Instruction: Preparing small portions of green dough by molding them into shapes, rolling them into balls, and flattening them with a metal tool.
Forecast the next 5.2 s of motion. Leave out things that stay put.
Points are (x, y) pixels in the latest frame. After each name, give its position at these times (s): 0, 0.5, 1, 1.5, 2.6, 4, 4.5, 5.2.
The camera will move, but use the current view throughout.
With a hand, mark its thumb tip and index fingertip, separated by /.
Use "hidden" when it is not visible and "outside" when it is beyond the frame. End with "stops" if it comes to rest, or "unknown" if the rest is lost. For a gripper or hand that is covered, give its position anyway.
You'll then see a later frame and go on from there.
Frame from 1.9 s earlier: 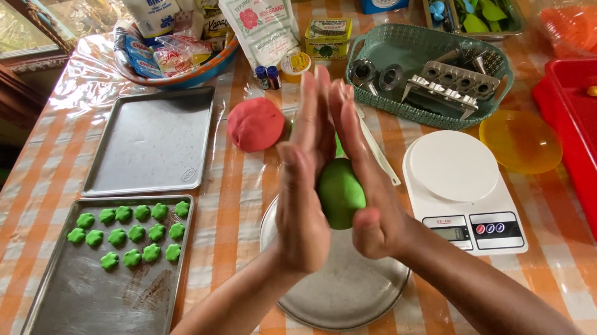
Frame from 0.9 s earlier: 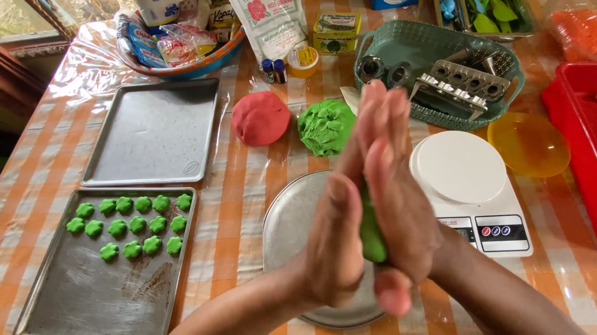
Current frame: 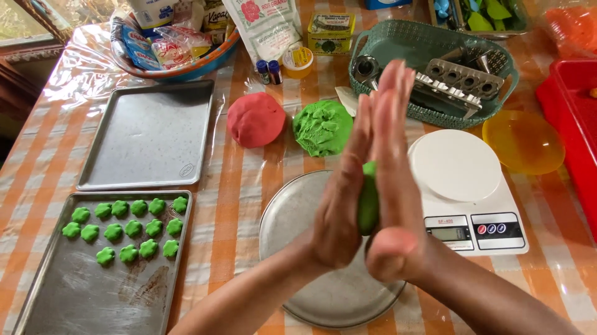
small piece of green dough: (368, 197) (348, 185) (325, 205) (332, 227) (316, 218) (354, 233) stops
metal rolling pin: hidden hidden hidden hidden hidden (586, 119) outside (444, 108)
left hand: (319, 140)/(344, 84) (304, 130)/(315, 74) (230, 101)/(235, 53) (224, 97)/(245, 47) (233, 93)/(264, 49) (462, 224)/(443, 229) (585, 210)/(580, 208) (334, 154)/(388, 113)
right hand: (413, 260)/(386, 99) (403, 201)/(350, 101) (318, 193)/(303, 196) (316, 236)/(316, 224) (318, 230)/(298, 213) outside outside (490, 154)/(495, 156)

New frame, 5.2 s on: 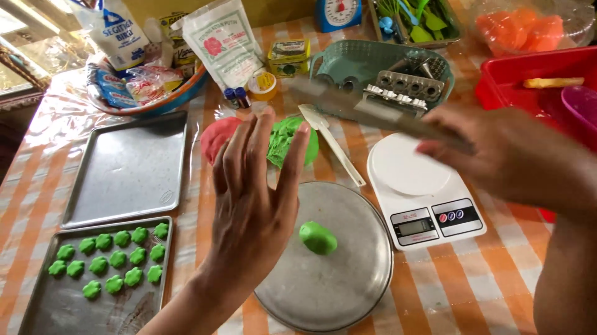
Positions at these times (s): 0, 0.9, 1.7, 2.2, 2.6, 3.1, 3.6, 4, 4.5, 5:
metal rolling pin: (382, 115) (335, 233) (329, 243) (329, 250) (327, 247) (325, 245) (327, 249) (327, 244) stops
left hand: (272, 167)/(305, 128) (317, 257)/(294, 240) (295, 256)/(293, 226) (298, 269)/(287, 256) (295, 264)/(279, 257) (291, 259)/(278, 253) (293, 261)/(278, 252) (289, 256)/(283, 246) (290, 260)/(287, 238) (291, 259)/(280, 237)
right hand: (420, 151)/(428, 152) (328, 249)/(312, 220) (348, 245)/(327, 239) (357, 253)/(355, 250) (352, 256)/(334, 242) (352, 250)/(348, 244) (351, 256)/(344, 252) (359, 254)/(356, 239) (358, 250)/(357, 237) (350, 245)/(355, 238)

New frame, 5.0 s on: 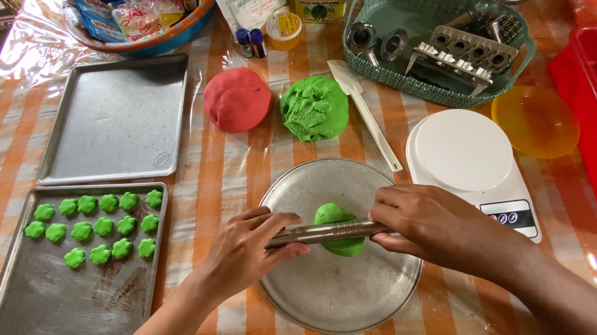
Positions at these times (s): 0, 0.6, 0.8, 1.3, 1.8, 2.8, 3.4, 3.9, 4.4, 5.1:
metal rolling pin: (349, 230) (352, 225) (358, 221) (360, 220) (354, 217) (350, 211) (348, 203) (346, 214) (345, 223) (347, 227)
left hand: (308, 251)/(296, 224) (308, 233)/(302, 219) (309, 237)/(299, 220) (307, 235)/(303, 215) (312, 241)/(300, 227) (302, 222)/(301, 202) (300, 213)/(298, 196) (297, 223)/(299, 212) (299, 227)/(302, 199) (310, 247)/(307, 214)
right hand: (376, 239)/(383, 232) (376, 238)/(364, 203) (399, 222)/(375, 223) (371, 238)/(358, 206) (379, 230)/(373, 221) (380, 225)/(378, 209) (388, 206)/(361, 180) (376, 229)/(380, 214) (373, 236)/(374, 228) (374, 245)/(362, 212)

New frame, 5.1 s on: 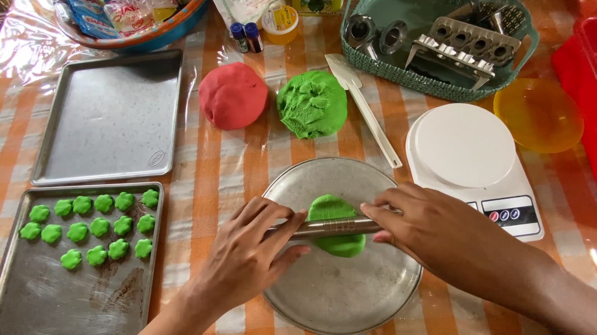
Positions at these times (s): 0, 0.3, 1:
left hand: (309, 246)/(306, 212) (301, 240)/(306, 220) (304, 246)/(303, 227)
right hand: (375, 244)/(362, 210) (378, 242)/(368, 229) (373, 245)/(383, 237)

